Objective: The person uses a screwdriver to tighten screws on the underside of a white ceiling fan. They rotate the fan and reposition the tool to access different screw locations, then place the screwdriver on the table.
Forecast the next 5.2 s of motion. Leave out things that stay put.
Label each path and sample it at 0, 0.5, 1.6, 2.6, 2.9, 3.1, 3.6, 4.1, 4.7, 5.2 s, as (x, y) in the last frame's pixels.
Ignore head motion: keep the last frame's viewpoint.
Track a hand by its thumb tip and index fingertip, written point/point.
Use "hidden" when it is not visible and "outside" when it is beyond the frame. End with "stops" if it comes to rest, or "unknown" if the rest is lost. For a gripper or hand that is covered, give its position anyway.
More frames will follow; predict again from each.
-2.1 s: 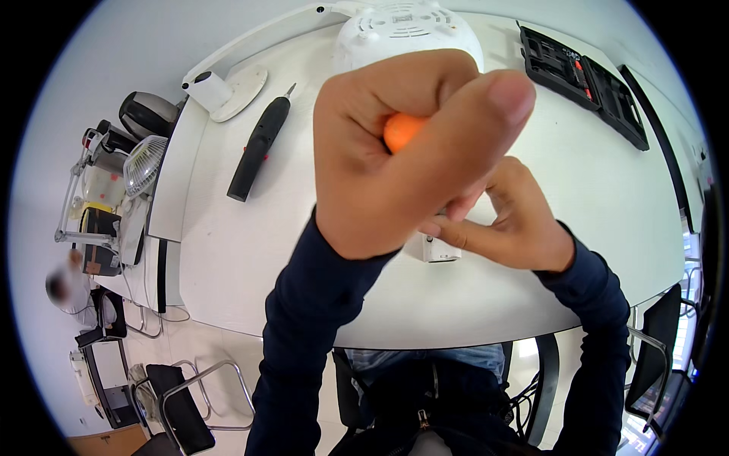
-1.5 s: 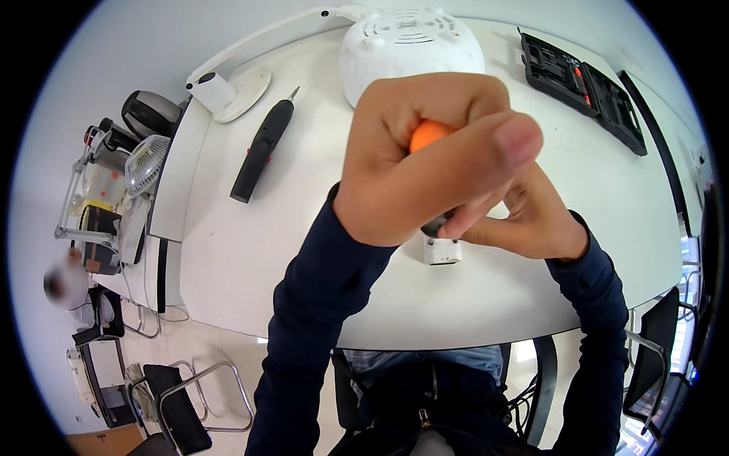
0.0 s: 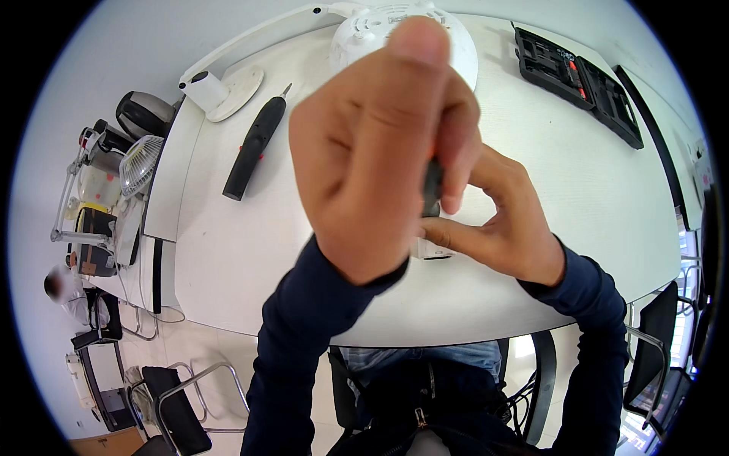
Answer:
orange and black screwdriver: (432, 180) (380, 163) (426, 152) (434, 139) (456, 128) (455, 118) (422, 135) (446, 142) (423, 148) (444, 178)
left hand: (361, 31)/(426, 142) (407, 54)/(427, 159) (511, 80)/(480, 143) (530, 110)/(461, 181) (524, 74)/(491, 139) (531, 81)/(490, 142) (492, 60)/(472, 126) (529, 100)/(490, 158) (505, 95)/(466, 187) (513, 185)/(473, 228)
right hand: (420, 231)/(433, 187) (424, 230)/(429, 189) (424, 234)/(427, 182) (432, 233)/(434, 196) (435, 219)/(439, 181) (433, 219)/(438, 180) (435, 222)/(439, 182) (443, 228)/(441, 190) (435, 237)/(430, 190) (450, 241)/(447, 203)

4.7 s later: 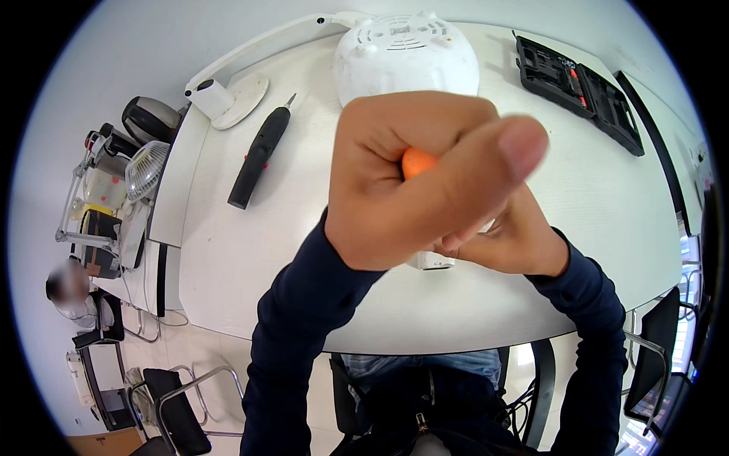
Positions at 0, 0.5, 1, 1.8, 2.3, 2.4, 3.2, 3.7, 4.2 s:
orange and black screwdriver: (418, 165) (438, 194) (412, 180) (433, 178) (441, 178) (441, 175) (505, 198) (463, 139) (495, 169)
left hand: (492, 118)/(456, 205) (497, 206)/(462, 244) (483, 115)/(443, 220) (513, 128)/(471, 211) (521, 148)/(474, 212) (520, 149)/(476, 210) (571, 156)/(531, 188) (545, 107)/(515, 133) (564, 152)/(539, 175)
right hand: (431, 249)/(427, 204) (446, 253)/(443, 216) (426, 246)/(442, 210) (460, 238)/(470, 203) (463, 232)/(468, 198) (460, 233)/(464, 196) (478, 252)/(471, 211) (452, 234)/(462, 189) (479, 246)/(474, 197)

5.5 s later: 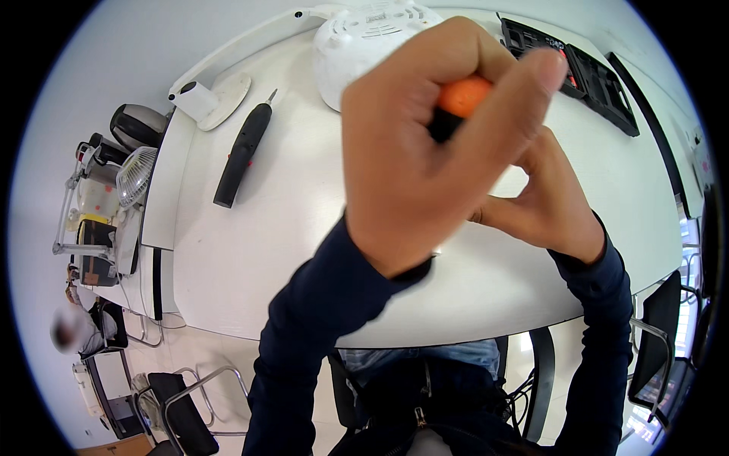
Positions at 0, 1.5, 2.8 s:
orange and black screwdriver: (458, 108) (422, 100) (464, 142)
left hand: (558, 67)/(522, 128) (518, 66)/(479, 132) (569, 148)/(577, 142)
right hand: (452, 214)/(459, 166) (480, 229)/(499, 205) (462, 254)/(437, 218)

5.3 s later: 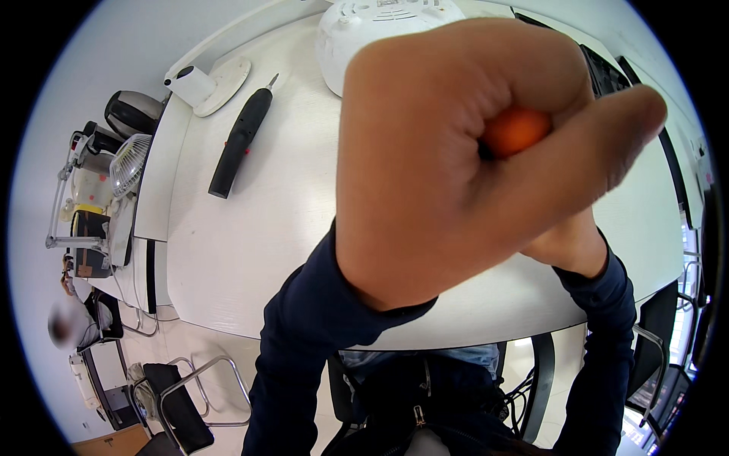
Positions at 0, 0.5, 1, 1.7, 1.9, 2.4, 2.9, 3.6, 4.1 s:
orange and black screwdriver: (515, 133) (459, 126) (477, 141) (530, 128) (568, 147) (510, 106) (528, 129) (527, 158) (549, 124)
right hand: (461, 230)/(461, 176) (456, 236)/(460, 185) (468, 236)/(461, 191) (466, 243)/(463, 198) (457, 240)/(455, 170) (472, 226)/(476, 187) (463, 238)/(469, 188) (456, 231)/(468, 175) (486, 230)/(485, 188)

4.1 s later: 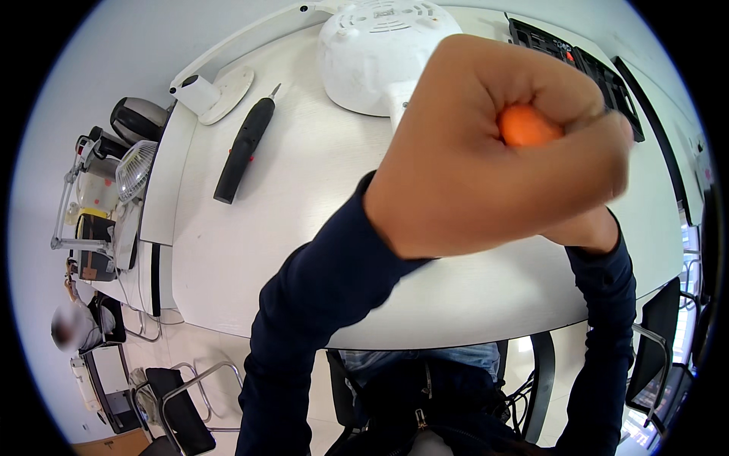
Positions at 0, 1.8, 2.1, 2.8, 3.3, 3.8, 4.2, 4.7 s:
orange and black screwdriver: (527, 128) (463, 101) (464, 100) (474, 105) (473, 99) (471, 94) (471, 90) (582, 118)
left hand: (601, 160)/(557, 163) (577, 81)/(530, 148) (564, 67)/(535, 124) (567, 145)/(554, 175) (580, 148)/(563, 172) (588, 177)/(574, 191) (594, 152)/(581, 169) (568, 182)/(558, 195)
right hand: (478, 226)/(476, 189) (463, 220)/(454, 176) (460, 213)/(457, 163) (451, 218)/(458, 179) (460, 232)/(456, 161) (449, 216)/(456, 169) (455, 218)/(461, 159) (467, 213)/(469, 159)

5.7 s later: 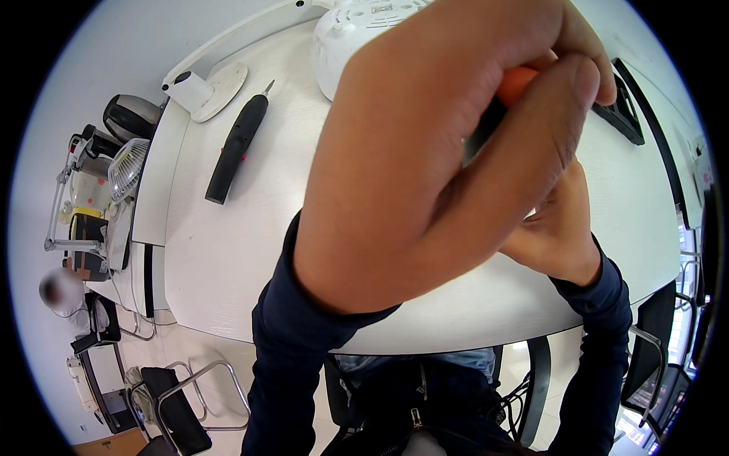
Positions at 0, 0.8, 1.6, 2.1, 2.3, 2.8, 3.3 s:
orange and black screwdriver: (508, 96) (533, 150) (644, 131) (628, 135) (623, 141) (675, 147) hidden
white electric pot with long handle: (347, 32) (347, 32) (389, 57) (392, 64) (397, 70) (412, 101) (410, 174)
left hand: (583, 171)/(577, 179) (590, 177)/(581, 130) (432, 161)/(422, 124) (424, 179)/(421, 140) (419, 190)/(419, 150) (342, 248)/(368, 206) (259, 252)/(283, 194)
right hand: (466, 219)/(474, 171) (471, 227)/(476, 161) (609, 131)/(614, 82) (587, 147)/(593, 86) (581, 156)/(588, 93) (648, 146)/(650, 91) unknown

